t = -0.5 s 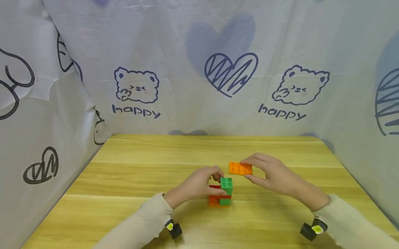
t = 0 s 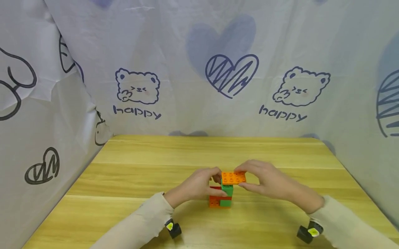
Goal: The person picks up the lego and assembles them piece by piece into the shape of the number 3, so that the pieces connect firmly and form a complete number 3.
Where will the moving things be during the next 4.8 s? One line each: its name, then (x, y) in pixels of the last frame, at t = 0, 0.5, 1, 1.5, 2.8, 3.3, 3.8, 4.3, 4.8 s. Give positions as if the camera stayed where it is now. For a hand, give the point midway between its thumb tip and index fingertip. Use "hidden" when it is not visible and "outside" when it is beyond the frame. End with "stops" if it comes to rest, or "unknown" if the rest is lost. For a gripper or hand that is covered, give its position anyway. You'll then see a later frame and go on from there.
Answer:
flat orange lego plate: (234, 178) (227, 180) (222, 182) stops
left hand: (222, 185) (223, 184) (223, 185) (223, 185) (221, 183) (221, 183) (221, 181) (216, 181) (210, 187)
right hand: (234, 176) (228, 179) (222, 181) (222, 181) (224, 181) (224, 182) (225, 182) (226, 181) (227, 185)

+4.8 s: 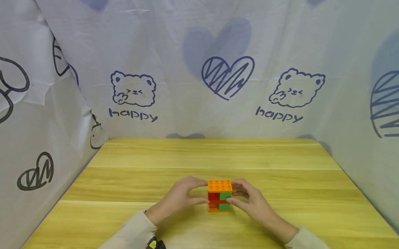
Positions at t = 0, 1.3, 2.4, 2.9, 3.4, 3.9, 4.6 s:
flat orange lego plate: (219, 186) (220, 185) (221, 168) stops
green, red and orange lego assembly: (220, 201) (220, 201) (222, 190) (222, 187) (222, 185) stops
left hand: (208, 189) (209, 195) (213, 184) (212, 181) stops
right hand: (225, 188) (226, 189) (227, 172) (226, 170) (224, 170) stops

